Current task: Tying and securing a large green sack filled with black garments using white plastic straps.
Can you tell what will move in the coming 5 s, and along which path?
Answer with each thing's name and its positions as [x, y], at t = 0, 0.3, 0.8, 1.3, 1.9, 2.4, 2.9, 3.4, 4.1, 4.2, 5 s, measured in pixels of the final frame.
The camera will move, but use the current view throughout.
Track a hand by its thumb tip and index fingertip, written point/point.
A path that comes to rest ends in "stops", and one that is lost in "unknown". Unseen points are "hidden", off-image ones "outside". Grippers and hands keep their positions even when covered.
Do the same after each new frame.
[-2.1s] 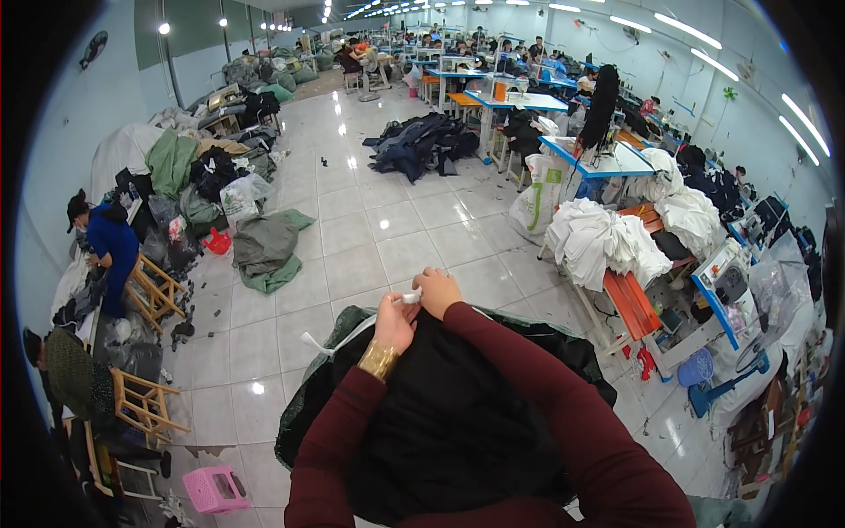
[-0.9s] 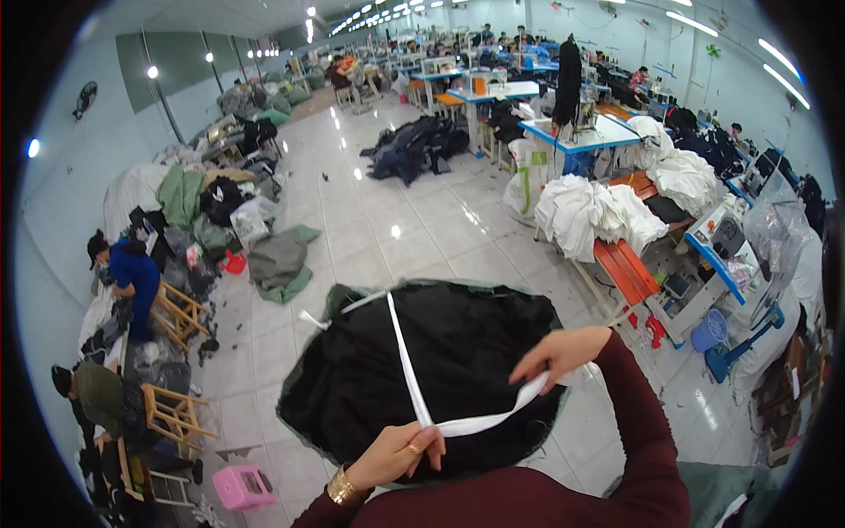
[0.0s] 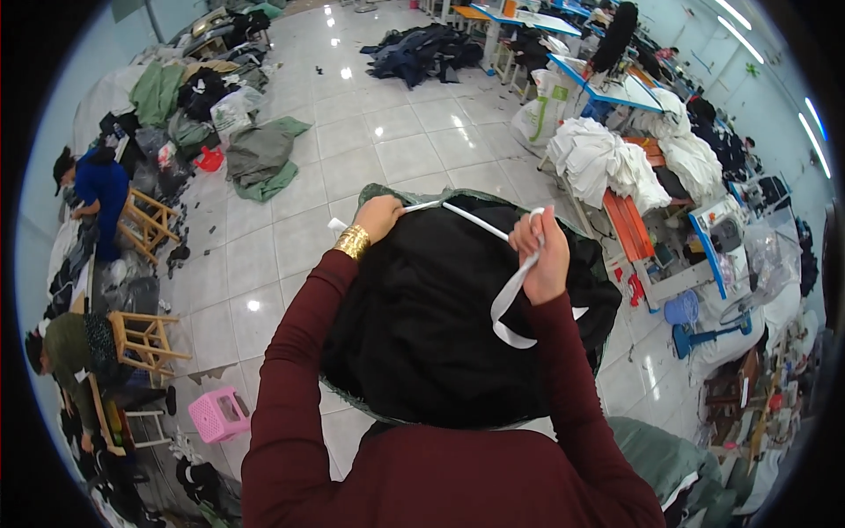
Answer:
white plastic strap: [518, 246] [495, 385] [487, 421] [477, 350] [438, 381] [392, 310] [370, 316] [414, 319] [400, 330] [398, 300] [400, 304]
large green sack of black garments: [465, 310] [468, 315] [453, 318] [453, 318] [453, 318] [453, 318] [462, 306] [464, 297] [450, 302] [451, 296] [453, 291]
left hand: [403, 210]/[397, 210] [420, 220]/[415, 218] [484, 390]/[468, 388] [467, 378]/[454, 375] [449, 402]/[443, 409] [326, 356]/[307, 357] [330, 346]/[327, 369] [396, 341]/[387, 361] [390, 338]/[383, 353] [393, 340]/[387, 351] [373, 320]/[373, 319]
right hand: [555, 205]/[541, 235] [536, 417]/[535, 450] [548, 486]/[536, 513] [543, 343]/[529, 346] [470, 332]/[476, 330] [384, 340]/[390, 337] [347, 364]/[361, 346] [384, 362]/[388, 367] [390, 358]/[389, 353] [380, 328]/[392, 324] [385, 332]/[403, 335]

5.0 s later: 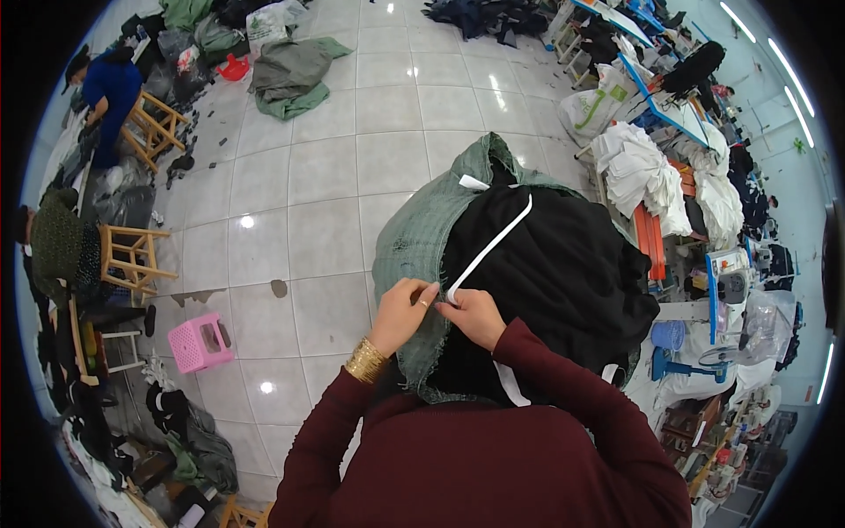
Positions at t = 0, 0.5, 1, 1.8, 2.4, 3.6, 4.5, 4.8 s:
white plastic strap: [462, 280] [449, 281] [446, 265] [507, 266] [440, 265] [428, 248] [423, 254] [425, 256]
large green sack of black garments: [512, 277] [530, 293] [533, 298] stops
left hand: [433, 292]/[430, 290] [425, 309]/[422, 299] [425, 295]/[431, 297] [419, 303]/[411, 299] [408, 293]/[401, 291] [393, 289]/[398, 282] [393, 282]/[391, 280] [396, 282]/[394, 279]
right hand: [440, 307]/[456, 313] [432, 307]/[438, 308] [427, 301]/[433, 300] [492, 302]/[495, 303] [423, 291]/[427, 287] [387, 284]/[397, 279] [400, 278]/[407, 283] [404, 274]/[411, 282]

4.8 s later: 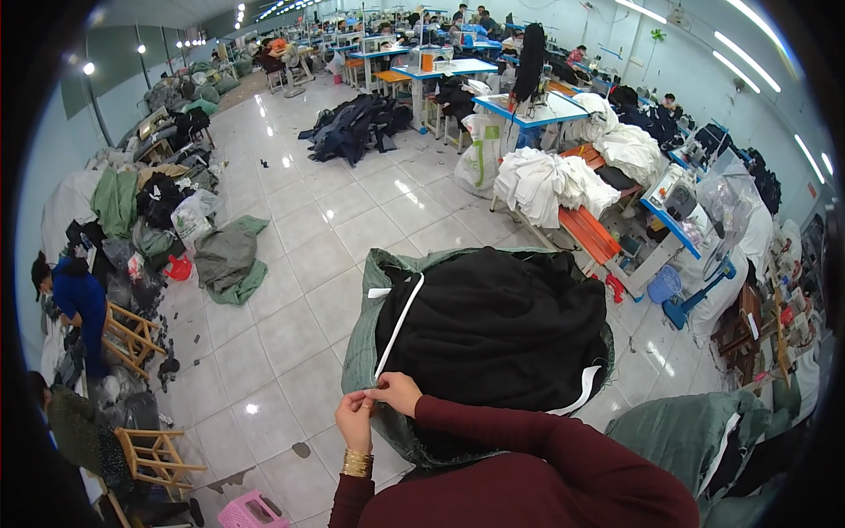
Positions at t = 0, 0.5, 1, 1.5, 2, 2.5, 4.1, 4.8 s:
white plastic strap: [380, 366] [370, 376] [379, 366] [375, 377] [382, 357] [387, 348] [444, 298] [516, 270]
large green sack of black garments: [478, 354] [477, 354] [462, 351] [466, 353] [477, 352] [480, 353] [470, 337] [481, 323]
left hand: [368, 395]/[366, 394] [375, 402]/[362, 392] [401, 404]/[397, 407] [367, 409]/[368, 409] [367, 395]/[364, 395] [365, 403]/[368, 401] [496, 212]/[506, 212] [575, 212]/[577, 225]
right hand: [371, 387]/[381, 390] [359, 399]/[363, 407] [369, 390]/[370, 396] [365, 397]/[370, 406] [372, 390]/[378, 389] [378, 390]/[379, 388] [412, 400]/[391, 388] [472, 339]/[442, 340]

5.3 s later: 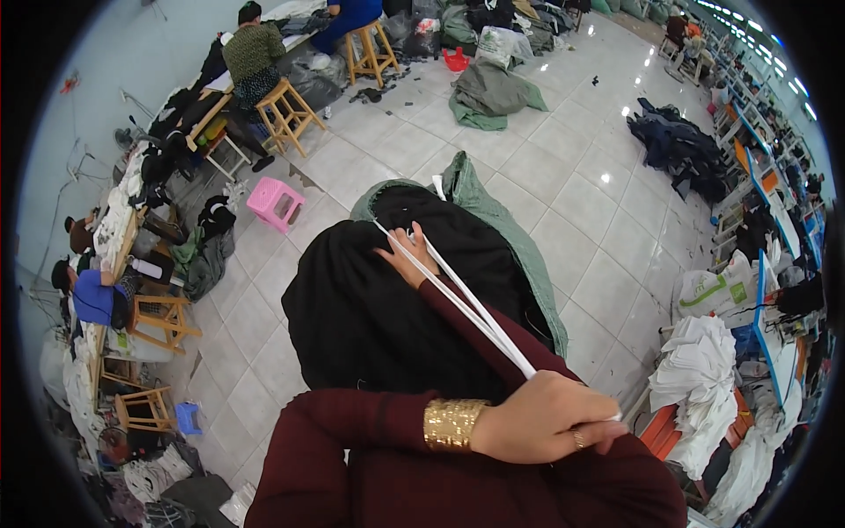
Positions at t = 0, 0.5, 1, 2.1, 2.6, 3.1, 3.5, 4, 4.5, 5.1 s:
white plastic strap: [482, 326] [515, 353] [530, 295] [547, 254] [519, 240] [511, 249] [496, 247] [498, 252] [499, 244] [504, 261]
large green sack of black garments: [422, 297] [439, 313] [439, 313] [440, 314] [439, 310] [442, 311] [449, 310] [455, 314] [448, 308] [456, 309]
left hand: [610, 432]/[592, 435] [581, 448]/[570, 445] [518, 408]/[530, 396] [521, 246]/[509, 255] [509, 252]/[500, 255] [507, 253]/[507, 255] [498, 253]/[497, 250] [497, 258]/[503, 258] [497, 244]/[501, 247] [495, 250]/[498, 255]
right hand: [390, 256]/[377, 246] [613, 254]/[609, 244] [503, 265]/[491, 278] [539, 222]/[540, 222] [528, 242]/[534, 245] [522, 248]/[526, 249] [502, 254]/[504, 252] [485, 256]/[498, 261] [504, 244]/[510, 251] [505, 253]/[509, 247]

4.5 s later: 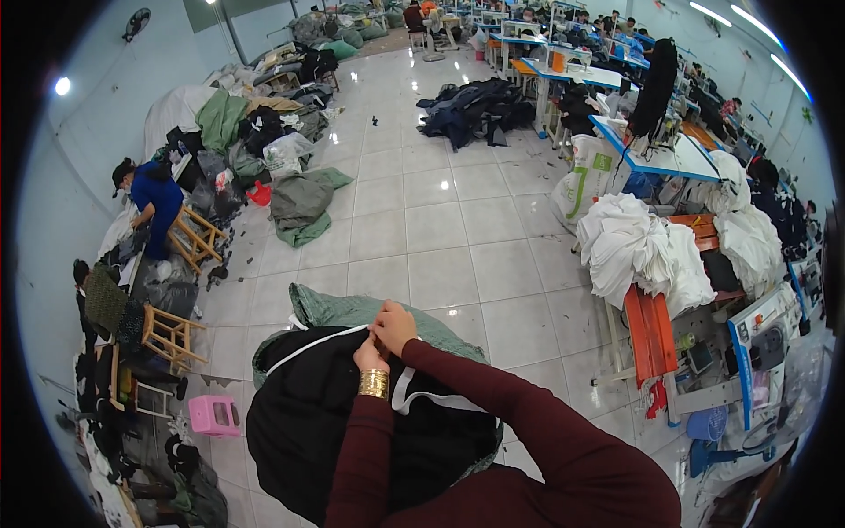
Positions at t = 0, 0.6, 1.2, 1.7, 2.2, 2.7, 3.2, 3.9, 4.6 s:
white plastic strap: [368, 329] [378, 339] [326, 381] [323, 408] [309, 434] [313, 387] [314, 415] [252, 450] [222, 440]
large green sack of black garments: [376, 403] [377, 400] [380, 414] [353, 417] [327, 427] [324, 431] [317, 424] [255, 456] [338, 429]
left hand: [368, 329]/[373, 328] [363, 339]/[369, 339] [256, 467]/[256, 455] [356, 440]/[337, 410] [360, 429]/[335, 397] [311, 381]/[322, 388] [323, 428]/[332, 433] [244, 460]/[251, 475] [283, 438]/[275, 430]
right hand: [370, 327]/[378, 328] [375, 333]/[375, 326] [342, 377]/[357, 384] [286, 439]/[306, 448] [295, 467]/[316, 475] [349, 424]/[336, 412] [346, 391]/[339, 370] [336, 427]/[321, 404] [217, 429]/[227, 437]

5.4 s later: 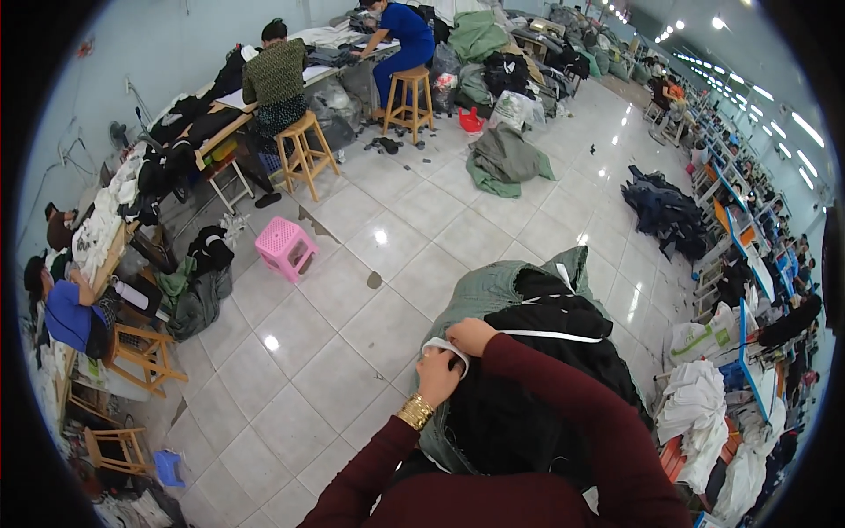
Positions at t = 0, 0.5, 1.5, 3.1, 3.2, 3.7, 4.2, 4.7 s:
white plastic strap: [508, 333] [561, 333] [509, 335] [575, 391] [572, 391] [573, 407] [571, 384] [520, 387]
large green sack of black garments: [535, 367] [516, 374] [528, 373] [519, 370] [517, 370] [525, 374] stops
left hand: [458, 365]/[455, 353] [454, 350]/[452, 338] [458, 345]/[457, 339] [654, 420]/[648, 421] [653, 420]/[645, 422] [630, 436]/[627, 433] [518, 391]/[515, 385] [509, 373]/[519, 370]
right hand: [450, 335]/[452, 334] [461, 333]/[469, 333] [470, 338]/[468, 345] [458, 406]/[450, 377] [456, 403]/[449, 374] [559, 392]/[553, 377] [607, 372]/[597, 400] [558, 403]/[565, 397]

